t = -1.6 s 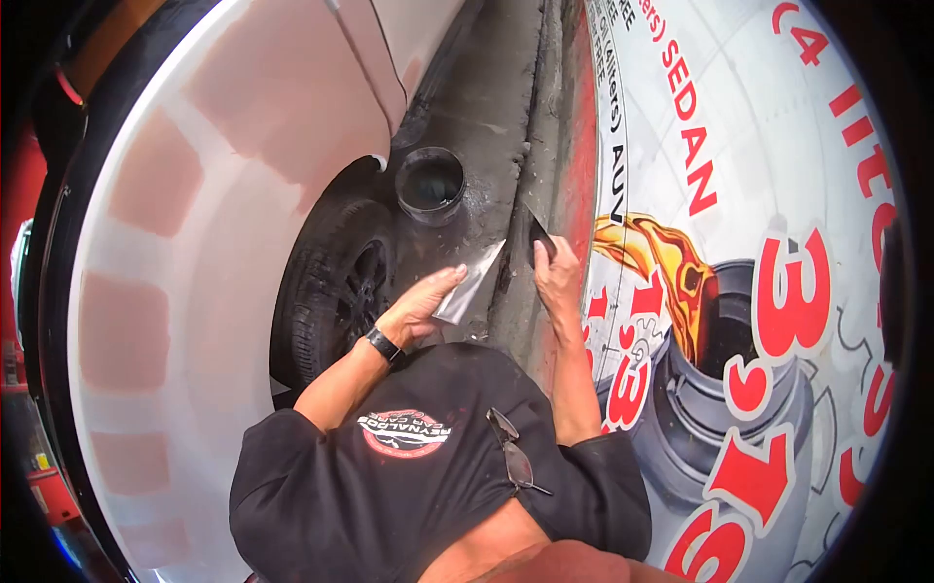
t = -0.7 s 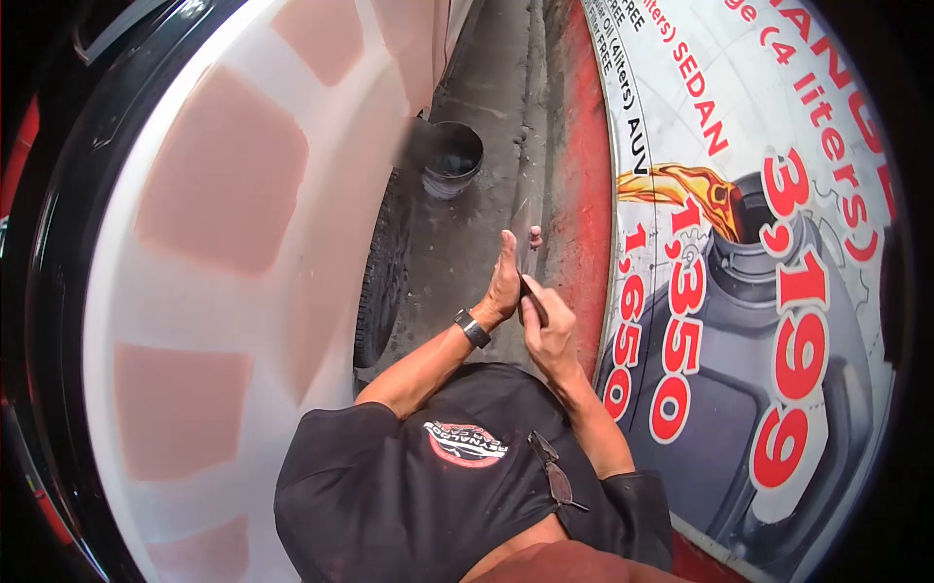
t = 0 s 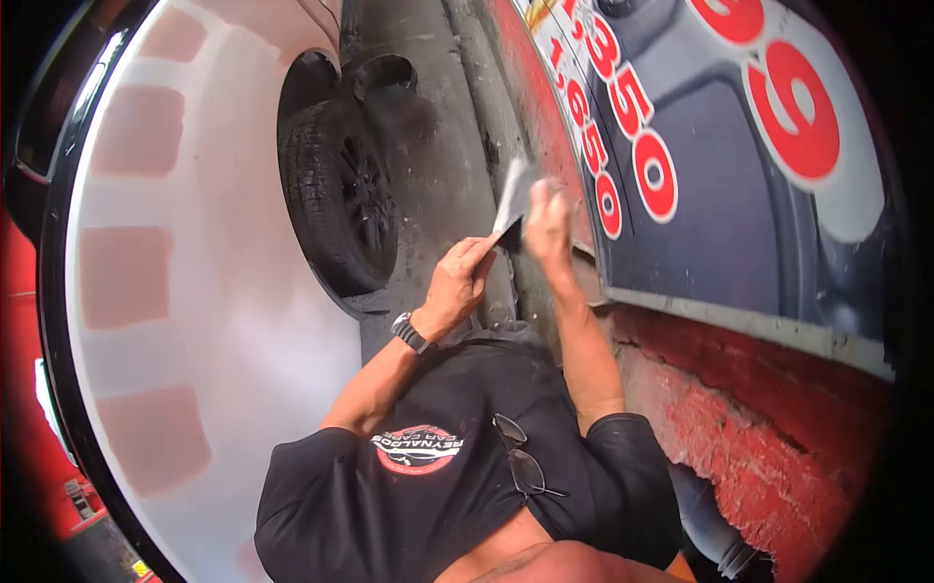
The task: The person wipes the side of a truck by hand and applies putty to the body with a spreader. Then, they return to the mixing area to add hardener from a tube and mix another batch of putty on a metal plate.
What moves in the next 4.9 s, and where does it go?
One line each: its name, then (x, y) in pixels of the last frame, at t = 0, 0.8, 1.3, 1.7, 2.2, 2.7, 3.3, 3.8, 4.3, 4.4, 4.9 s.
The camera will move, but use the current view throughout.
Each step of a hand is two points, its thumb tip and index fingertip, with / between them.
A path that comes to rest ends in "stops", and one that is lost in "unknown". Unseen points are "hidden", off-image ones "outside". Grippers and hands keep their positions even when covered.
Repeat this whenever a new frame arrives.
metal mixing plate: (505, 236) (428, 363) (451, 440) (521, 498) (538, 518) (547, 542) (491, 500) (484, 500) (481, 524) (480, 533) outside
metal putty spreader: (515, 194) (518, 380) (553, 398) (533, 478) (544, 486) (575, 446) (546, 553) (515, 544) (588, 507) (579, 519) (582, 499)
left hand: (487, 253)/(493, 233) (428, 371)/(430, 364) (446, 450)/(454, 440) (516, 506)/(520, 498) (537, 523)/(539, 515) (536, 542)/(555, 544) (487, 502)/(497, 493) (484, 504)/(474, 491) (481, 527)/(479, 512) (478, 539)/(483, 519) (494, 582)/(505, 582)
right hand: (537, 184)/(533, 195) (531, 377)/(537, 374) (587, 400)/(583, 370) (548, 465)/(525, 441) (560, 487)/(560, 458) (603, 450)/(604, 438) (553, 554)/(559, 541) (536, 547)/(535, 532) (592, 509)/(596, 499) (596, 524)/(596, 512) (580, 510)/(576, 501)

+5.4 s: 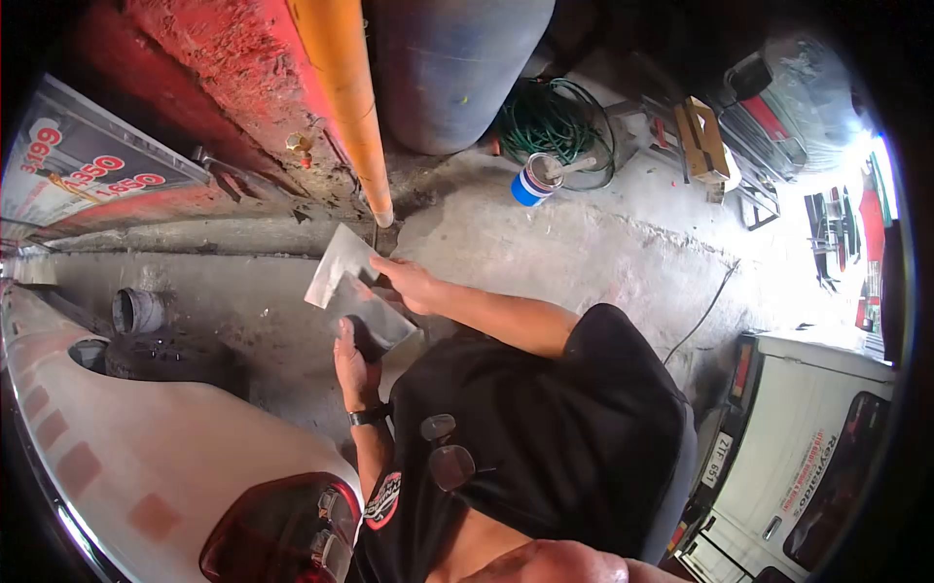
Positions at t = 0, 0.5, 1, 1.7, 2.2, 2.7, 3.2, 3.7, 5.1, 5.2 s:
metal mixing plate: (371, 318) (398, 293) (529, 240) (608, 301) (598, 242) (563, 228) (553, 200) (578, 157) (563, 166) (565, 166)
metal putty spreader: (343, 264) (467, 245) hidden hidden hidden (547, 208) (539, 210) (557, 149) (548, 144) (551, 142)
long flat stir stick: (572, 168) (572, 168) (572, 168) (572, 168) (572, 168) (556, 173) (613, 144) (643, 138) (623, 144) (598, 150)
left hand: (339, 323)/(354, 316) (453, 297)/(440, 281) (570, 252)/(553, 226) (600, 302)/(602, 293) (593, 242)/(588, 234) (557, 228)/(554, 230) (546, 198)/(547, 204) (566, 151)/(569, 154) (552, 163)/(556, 166) (556, 163)/(559, 166)
right hand: (370, 254)/(362, 271) (558, 187)/(528, 191) (683, 296)/(656, 251) (667, 298)/(663, 308) (638, 208)/(638, 217) (555, 170)/(553, 170) (639, 134)/(631, 135) (688, 127)/(678, 124) (651, 135)/(641, 138) (617, 139)/(610, 143)

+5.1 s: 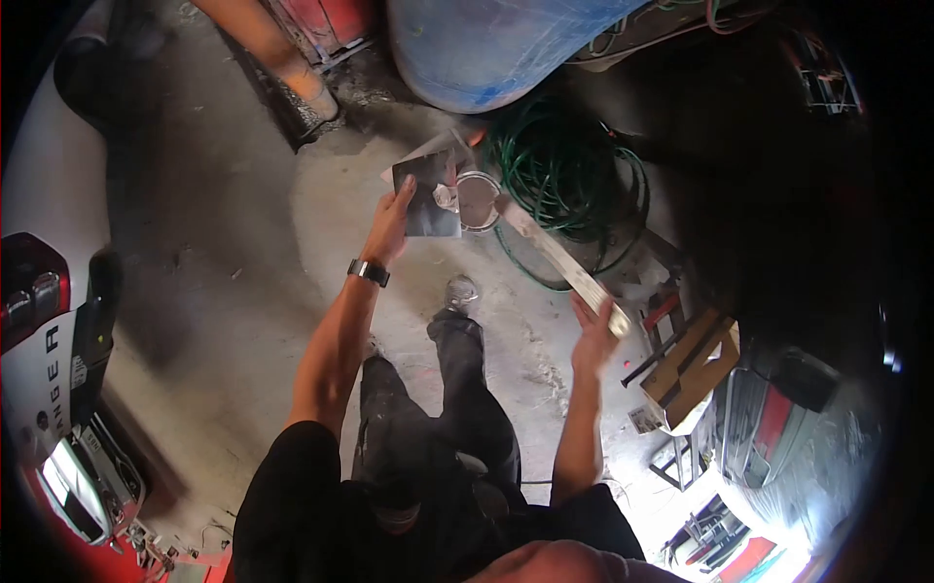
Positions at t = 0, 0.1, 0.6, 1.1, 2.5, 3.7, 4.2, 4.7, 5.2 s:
metal mixing plate: (428, 197) (416, 197) (471, 278) (327, 376) (431, 386) (403, 242) (462, 199) (485, 196) (488, 204)
metal putty spreader: (438, 152) (434, 150) (477, 220) (549, 321) (563, 367) (400, 204) (443, 178) (501, 159) (508, 163)
long flat stir stick: (560, 262) (533, 236) (516, 183) (516, 183) (516, 183) (520, 217) (600, 237) (617, 247) (621, 256)
left hand: (406, 177)/(420, 189) (398, 179)/(410, 189) (448, 248)/(470, 271) (284, 371)/(323, 343) (412, 378)/(443, 374) (392, 234)/(399, 234) (448, 190)/(457, 194) (470, 184)/(478, 184) (470, 188)/(485, 190)
right hand: (610, 297)/(599, 285) (570, 250)/(562, 245) (535, 238)/(496, 225) (544, 358)/(567, 320) (561, 379)/(562, 343) (555, 223)/(551, 209) (686, 277)/(682, 257) (705, 305)/(705, 279) (715, 320)/(714, 293)

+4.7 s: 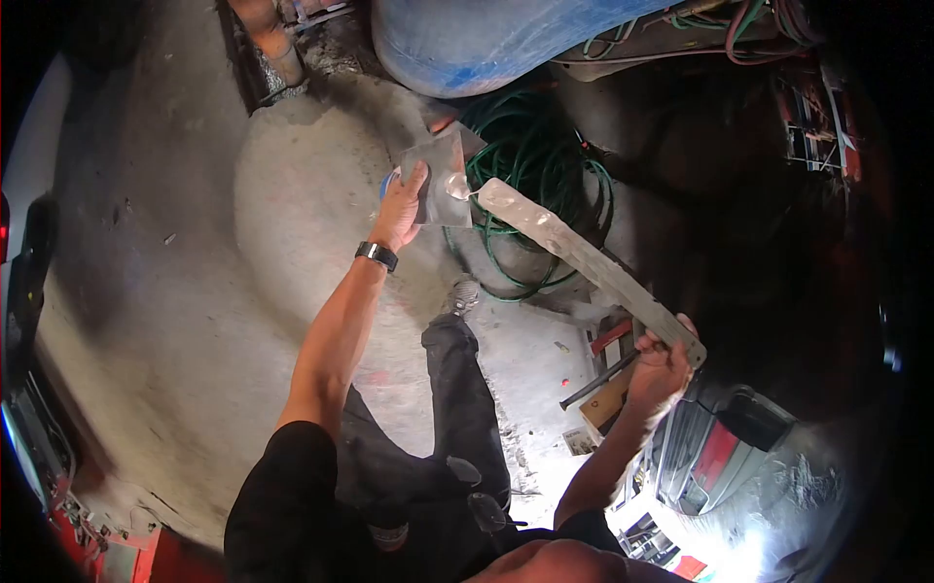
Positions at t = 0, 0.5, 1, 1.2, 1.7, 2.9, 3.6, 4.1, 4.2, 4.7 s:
metal mixing plate: (438, 182) (440, 190) (446, 191) (432, 189) (352, 251) (398, 421) (176, 582) outside outside hidden
metal putty spreader: (464, 141) (472, 146) (473, 141) (453, 144) (366, 203) (450, 381) (132, 571) hidden hidden hidden
long flat stir stick: (590, 262) (593, 274) (596, 283) (603, 281) (490, 213) (465, 233) stops
red hardener tube: (610, 335) (610, 335) (610, 335) (610, 335) (610, 335) (575, 393) outside outside outside outside
left hand: (422, 164)/(432, 167) (420, 168)/(438, 175) (426, 171)/(448, 176) (413, 169)/(428, 179) (337, 236)/(352, 230) (370, 411)/(395, 398) (122, 564)/(140, 565) unknown
right hand: (681, 342)/(683, 312) (691, 360)/(692, 330) (688, 378)/(693, 348) (696, 384)/(701, 354) (477, 241)/(499, 228) (601, 383)/(601, 364) outside unknown

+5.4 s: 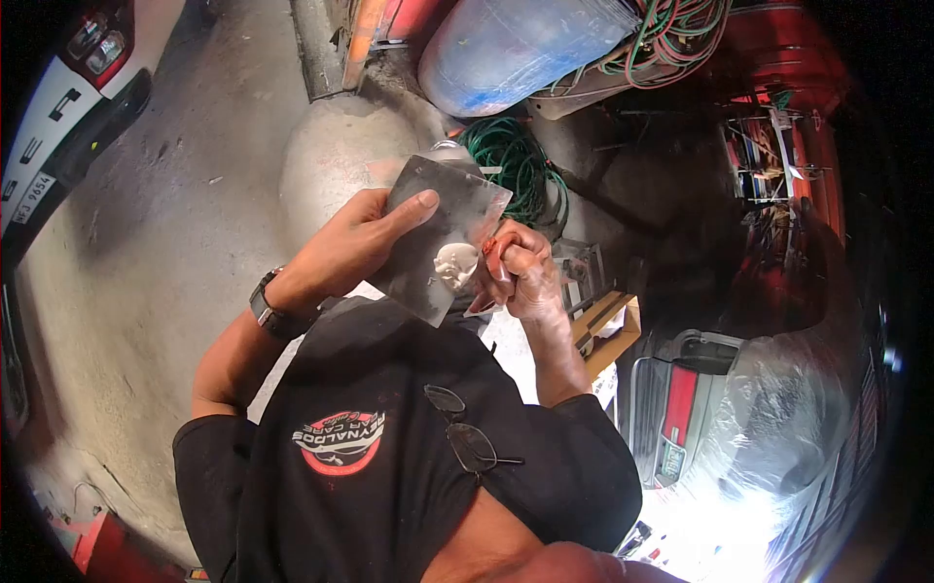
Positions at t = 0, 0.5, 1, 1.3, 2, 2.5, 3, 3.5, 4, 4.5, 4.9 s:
metal mixing plate: (438, 240) (442, 234) (432, 232) (466, 246) (451, 239) (444, 228) (461, 227) (473, 209) (514, 207) (496, 200) (481, 179)
metal putty spreader: (455, 164) (440, 155) (464, 170) (492, 181) (467, 167) (482, 170) (472, 161) (494, 166) (532, 198) (511, 194) (507, 163)
red hardener tube: (492, 265) (493, 250) (521, 266) (515, 267) (505, 255) (519, 250) (514, 246) (537, 282) (531, 286) (556, 279) (572, 275)
left hand: (433, 199)/(434, 234) (435, 206)/(428, 231) (422, 194)/(434, 222) (463, 206)/(463, 232) (453, 208)/(451, 231) (440, 190)/(445, 219) (460, 205)/(453, 223) (466, 177)/(465, 196) (513, 185)/(500, 198) (495, 184)/(491, 200) (474, 159)/(484, 173)
right hand: (503, 252)/(490, 257) (495, 242)/(486, 253) (524, 251)/(519, 263) (519, 258)/(505, 263) (505, 247)/(492, 253) (519, 243)/(508, 250) (516, 242)/(502, 246) (538, 262)/(525, 267) (540, 277)/(538, 280) (571, 268)/(575, 272) (528, 276)/(529, 275)

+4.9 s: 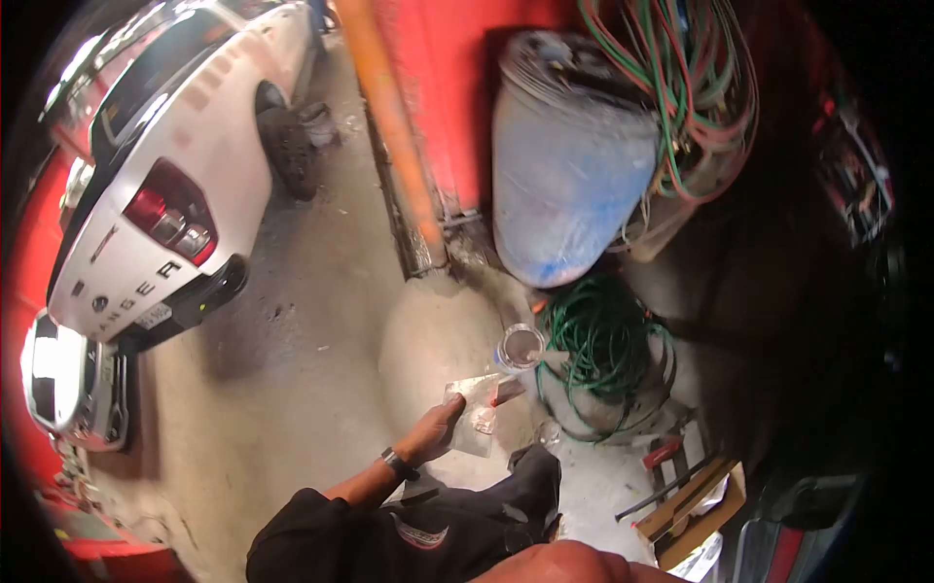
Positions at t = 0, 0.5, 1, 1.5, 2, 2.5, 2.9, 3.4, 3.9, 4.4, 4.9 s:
metal mixing plate: (471, 414) (301, 426) (289, 456) (287, 435) (248, 444) (216, 439) (240, 442) (251, 440) (230, 441) (212, 420) (218, 449)
metal putty spreader: (505, 391) (408, 404) (292, 409) (299, 444) (265, 469) (205, 483) (283, 444) (273, 454) (280, 445) (257, 471) (255, 437)
left hand: (460, 395)/(480, 405) (282, 412)/(303, 418) (266, 439)/(288, 447) (273, 426)/(293, 436) (233, 439)/(260, 453) (208, 440)/(229, 432) (224, 439)/(245, 448) (237, 434)/(257, 449) (215, 434)/(238, 437) (193, 416)/(214, 409) (205, 444)/(223, 441)

